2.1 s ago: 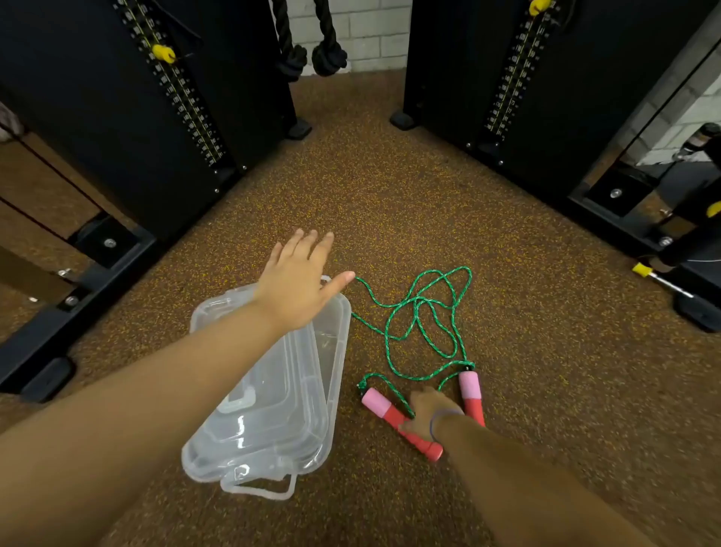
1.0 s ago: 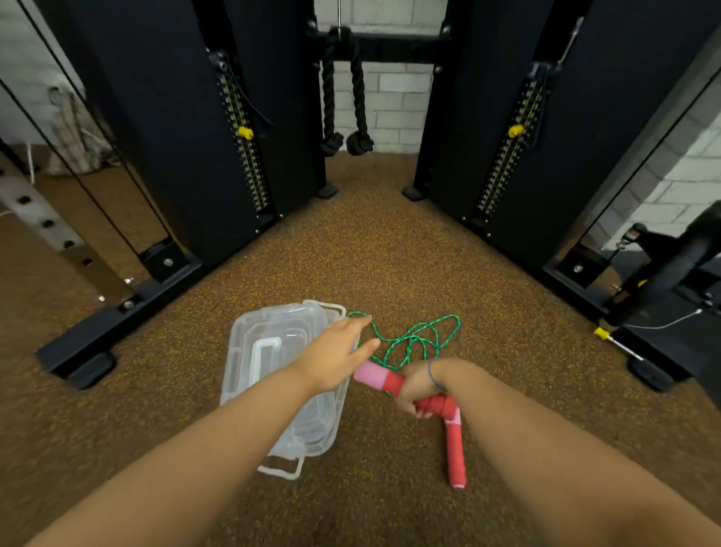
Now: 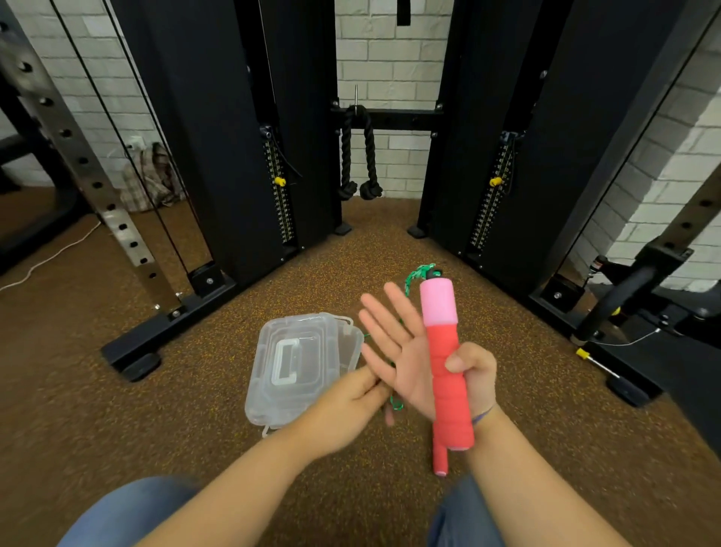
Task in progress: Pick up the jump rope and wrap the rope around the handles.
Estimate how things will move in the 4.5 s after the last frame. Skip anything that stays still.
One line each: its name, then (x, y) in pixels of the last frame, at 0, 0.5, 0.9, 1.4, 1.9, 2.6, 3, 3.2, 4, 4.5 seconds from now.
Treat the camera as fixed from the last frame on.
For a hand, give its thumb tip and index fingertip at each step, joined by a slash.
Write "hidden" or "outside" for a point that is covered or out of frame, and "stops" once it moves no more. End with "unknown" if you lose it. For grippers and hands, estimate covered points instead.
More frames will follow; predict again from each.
green jump rope with red and pink handles: (440, 333) (430, 373) (393, 408) (410, 410) (445, 384) (407, 442) (410, 433) (428, 413) (429, 386) (400, 411)
left hand: (392, 383)/(409, 387) (391, 400)/(377, 410) (360, 379)/(353, 380) (373, 383)/(391, 412) (382, 421)/(410, 419) (362, 406)/(362, 438) (350, 363)/(369, 380) (366, 385)/(387, 382) (384, 418)/(390, 424) (371, 391)/(372, 413)
right hand: (415, 341)/(372, 295) (410, 377)/(378, 331) (379, 444)/(333, 420) (377, 430)/(318, 365) (415, 366)/(382, 304) (397, 461)/(335, 431) (405, 452)/(340, 418) (409, 410)/(345, 347) (418, 379)/(379, 327) (384, 412)/(345, 382)

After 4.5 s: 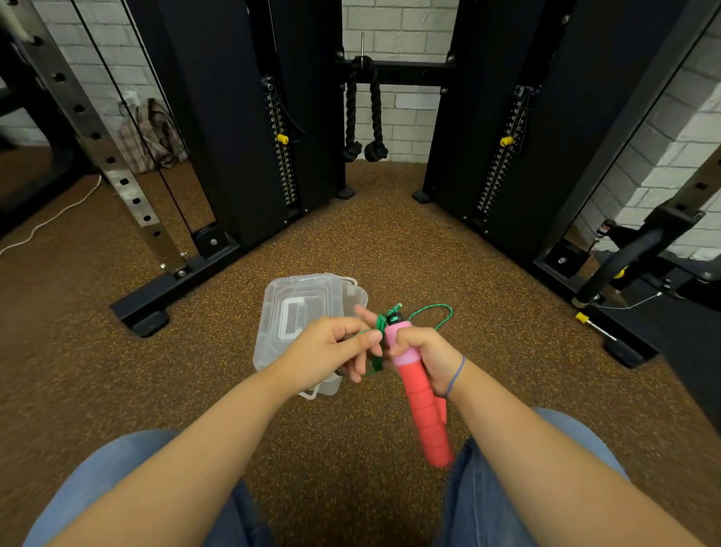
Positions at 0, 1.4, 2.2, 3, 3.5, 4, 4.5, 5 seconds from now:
green jump rope with red and pink handles: (406, 355) (437, 341) (422, 345) (400, 381) (434, 345) (440, 334) (404, 362) (404, 376)
left hand: (378, 335)/(379, 354) (383, 345)/(386, 365) (372, 355)/(393, 358) (339, 294)/(351, 316) (372, 354)/(390, 327) (374, 384)/(404, 346) (368, 346)/(381, 368) (356, 298)/(351, 329)
right hand: (391, 354)/(353, 327) (415, 330)/(372, 277) (415, 350)/(368, 289) (396, 402)/(336, 383) (401, 334)/(358, 279) (407, 295)/(385, 273) (402, 377)/(352, 342) (398, 389)/(344, 381)

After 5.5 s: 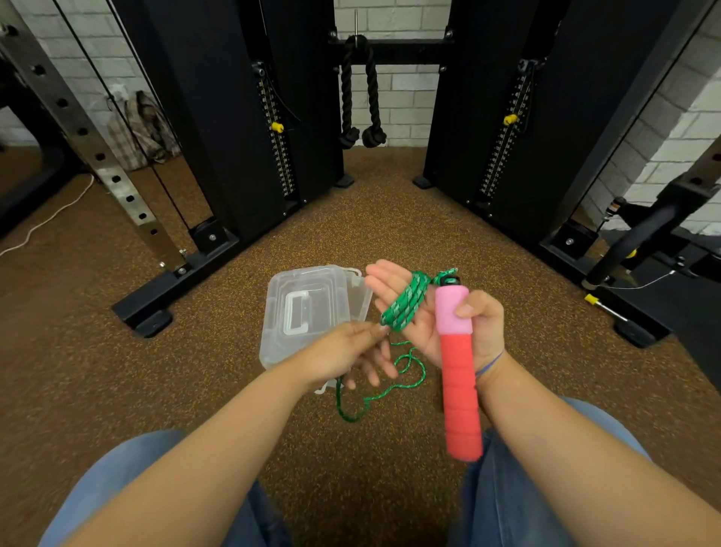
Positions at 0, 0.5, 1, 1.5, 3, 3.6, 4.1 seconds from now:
green jump rope with red and pink handles: (451, 324) (445, 313) (417, 342) (413, 369) (460, 313) (426, 362) (412, 389)
left hand: (388, 327)/(391, 354) (394, 335)/(401, 355) (382, 325)/(393, 343) (369, 299)/(368, 326) (393, 342)/(395, 366) (372, 318)/(376, 339) (357, 303)/(373, 314)
right hand: (434, 304)/(367, 271) (438, 301)/(389, 264) (401, 353)/(379, 337) (411, 392)/(353, 386) (457, 284)/(394, 258) (413, 365)/(385, 357) (397, 403)/(345, 407)

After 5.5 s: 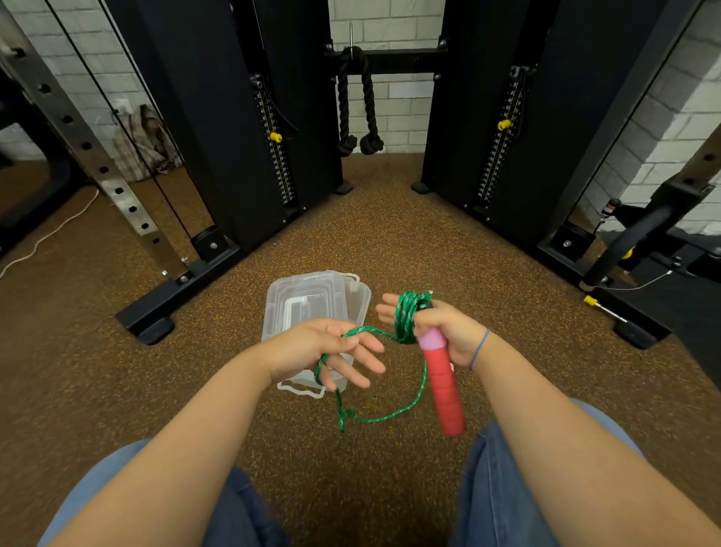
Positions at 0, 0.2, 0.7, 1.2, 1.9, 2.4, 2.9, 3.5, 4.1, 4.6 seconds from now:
green jump rope with red and pink handles: (429, 339) (425, 353) (415, 380) (436, 330) (424, 325) (418, 334) (399, 387) (408, 358) (439, 317) (433, 322)
left hand: (363, 337)/(384, 346) (363, 331)/(379, 350) (361, 315)/(354, 343) (375, 334)/(387, 351) (375, 335)/(385, 359) (371, 350)/(378, 373) (368, 348)/(355, 355) (353, 334)/(364, 352) (357, 336)/(360, 359) (359, 333)/(363, 360)
right hand: (413, 331)/(380, 301) (409, 353)/(370, 332) (403, 388)/(361, 394) (426, 309)/(368, 261) (424, 310)/(383, 257) (402, 327)/(377, 276) (384, 401)/(340, 390) (393, 343)/(329, 297) (445, 299)/(415, 243) (428, 310)/(406, 262)

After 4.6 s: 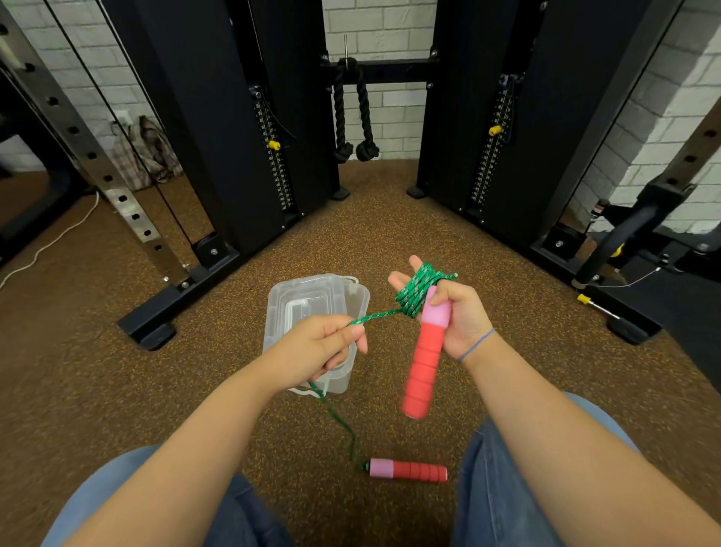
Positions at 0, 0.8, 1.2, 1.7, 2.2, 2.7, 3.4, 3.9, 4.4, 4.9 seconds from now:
green jump rope with red and pink handles: (431, 316) (383, 359) (383, 368) (407, 359) (425, 313) (411, 322) (377, 357) (397, 349) (433, 306) (423, 302)
left hand: (361, 327)/(365, 352) (367, 338)/(363, 362) (365, 331)/(354, 352) (353, 320)/(357, 343) (360, 328)/(335, 356) (358, 322)/(330, 357) (361, 318)/(328, 344) (348, 297)/(338, 335) (355, 313)/(336, 347) (360, 318)/(337, 353)
right hand: (426, 304)/(404, 261) (374, 385)/(361, 379) (387, 395)/(362, 402) (400, 354)/(322, 315) (433, 298)/(394, 237) (401, 321)/(377, 260) (370, 386)/(352, 378) (404, 355)/(337, 330) (446, 287)/(405, 230) (412, 298)/(424, 284)

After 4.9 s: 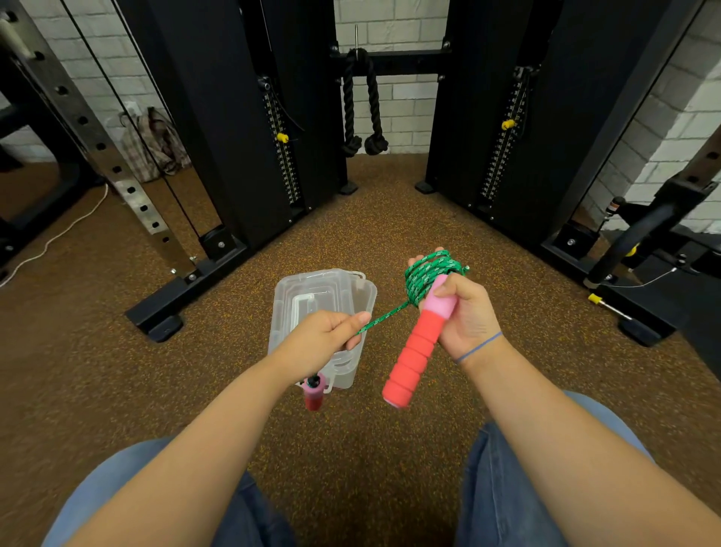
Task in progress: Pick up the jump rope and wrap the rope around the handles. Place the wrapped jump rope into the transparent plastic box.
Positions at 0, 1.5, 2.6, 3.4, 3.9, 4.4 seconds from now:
green jump rope with red and pink handles: (434, 300) (383, 370) (423, 318) (394, 335) (394, 346) (385, 361)
left hand: (369, 315)/(346, 350) (368, 310)/(343, 343) (394, 363)/(400, 330) (344, 349)/(370, 333) (364, 331)/(393, 338) (389, 312)/(362, 280)
right hand: (423, 296)/(435, 281) (388, 397)/(352, 398) (438, 300)/(396, 243) (401, 349)/(387, 330) (394, 356)/(375, 344) (365, 366)/(353, 356)

